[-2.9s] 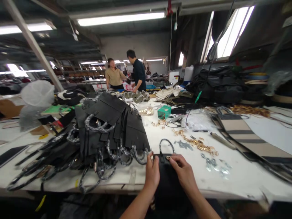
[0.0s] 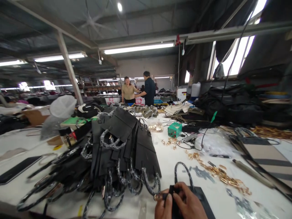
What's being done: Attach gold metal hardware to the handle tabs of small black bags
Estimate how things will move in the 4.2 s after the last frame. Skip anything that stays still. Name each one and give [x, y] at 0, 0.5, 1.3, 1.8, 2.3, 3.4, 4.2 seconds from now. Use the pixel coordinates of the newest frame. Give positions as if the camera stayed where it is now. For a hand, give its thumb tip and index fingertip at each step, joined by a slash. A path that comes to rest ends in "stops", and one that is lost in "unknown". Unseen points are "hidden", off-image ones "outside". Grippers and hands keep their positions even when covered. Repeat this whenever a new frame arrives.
small black bag panel with wrapped handles: [189, 207] outside [199, 215] [197, 214] outside outside outside
small gold metal clip: hidden hidden [214, 168] [220, 176] [214, 201] [212, 201] [208, 202]
left hand: [172, 196]/[176, 191] [185, 194]/[182, 193] [185, 188]/[184, 188] [183, 187]/[182, 185] [183, 189]/[182, 188] [182, 195]/[179, 191] [189, 195]/[191, 192]
right hand: [175, 195]/[174, 192] [203, 195]/[202, 200] [215, 170]/[215, 171] [222, 171]/[221, 174] [216, 192]/[212, 189] [216, 201]/[212, 206] [213, 206]/[209, 204]

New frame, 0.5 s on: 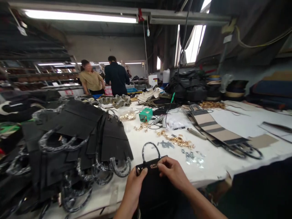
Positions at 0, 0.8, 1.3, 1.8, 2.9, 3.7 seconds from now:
small black bag panel with wrapped handles: [154, 186] [158, 178] [157, 178] [158, 184] [157, 184] [155, 192]
small gold metal clip: hidden [172, 139] [175, 144] [168, 163] [167, 164] [165, 165]
left hand: [147, 167]/[146, 168] [148, 163]/[148, 163] [146, 163]/[147, 161] [146, 164]/[146, 163] [144, 169]/[143, 167] [150, 167]/[153, 163]
right hand: [160, 162]/[160, 166] [173, 140]/[173, 141] [176, 140]/[176, 142] [169, 156]/[168, 155] [169, 163]/[167, 167] [168, 167]/[166, 167]

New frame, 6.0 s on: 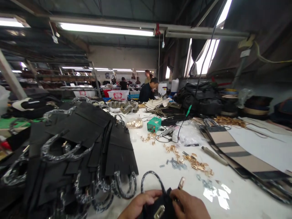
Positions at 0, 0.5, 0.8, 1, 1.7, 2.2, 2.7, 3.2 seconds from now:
small black bag panel with wrapped handles: [161, 210] outside outside [161, 204] [161, 204] [160, 204] outside outside
small gold metal clip: hidden [147, 215] outside hidden hidden hidden outside outside

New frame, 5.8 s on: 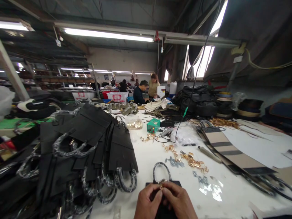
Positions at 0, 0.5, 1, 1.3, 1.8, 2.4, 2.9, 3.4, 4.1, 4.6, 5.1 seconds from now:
small black bag panel with wrapped handles: [163, 204] [164, 201] [163, 198] [163, 200] [163, 202] [165, 196] [165, 197] [165, 200] [165, 207] [166, 210] [168, 208]
small gold metal clip: [161, 187] [160, 187] [160, 186] [160, 186] [160, 186] [160, 187] [161, 187] [162, 186] [171, 178] [173, 179] [173, 182]
left hand: [163, 190]/[165, 188] [162, 189]/[162, 188] [161, 187]/[162, 183] [161, 188]/[162, 184] [161, 188]/[163, 184] [161, 189]/[163, 185] [162, 188]/[164, 186] [162, 188]/[164, 185] [159, 186]/[157, 180] [158, 178]/[158, 182] [157, 182]/[159, 187]
right hand: [163, 188]/[160, 188] [163, 185]/[162, 191] [161, 184]/[163, 194] [161, 189]/[162, 193] [162, 189]/[161, 194] [163, 185]/[160, 189] [165, 184]/[160, 188] [163, 188]/[161, 188] [175, 184]/[172, 180] [178, 183]/[173, 178] [176, 184]/[172, 181]

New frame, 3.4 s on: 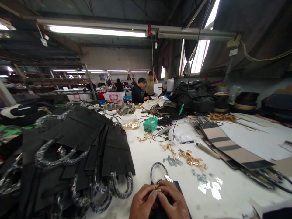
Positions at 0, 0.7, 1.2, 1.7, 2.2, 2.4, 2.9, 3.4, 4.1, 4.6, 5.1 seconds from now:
small black bag panel with wrapped handles: [162, 206] [162, 213] [164, 216] [166, 214] [164, 216] [164, 215] [164, 215] [165, 216] outside outside [169, 216]
small gold metal clip: [159, 190] [168, 181] [170, 182] [170, 186] [167, 189] [166, 189] [166, 191] [166, 191] hidden hidden [168, 189]
left hand: [158, 193]/[160, 190] [156, 190]/[154, 183] [154, 182]/[155, 186] [154, 186]/[156, 191] [152, 185]/[155, 191] [152, 186]/[155, 192] stops
right hand: [159, 193]/[157, 192] [172, 188]/[169, 183] [175, 186]/[170, 181] [173, 187]/[169, 184] [170, 190]/[165, 187] [169, 191]/[165, 188] [170, 193]/[163, 189] [169, 194]/[167, 194] [171, 192]/[168, 193] [170, 196]/[167, 195] [171, 192]/[167, 191]

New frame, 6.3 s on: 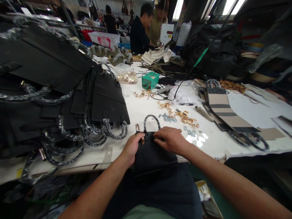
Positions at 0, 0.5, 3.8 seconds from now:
small black bag panel with wrapped handles: [154, 155] [154, 154] [111, 106]
left hand: [144, 134]/[146, 138] [144, 134]/[146, 138] [117, 137]/[121, 113]
right hand: [156, 140]/[155, 138] [154, 141]/[152, 140] [149, 116]/[148, 111]

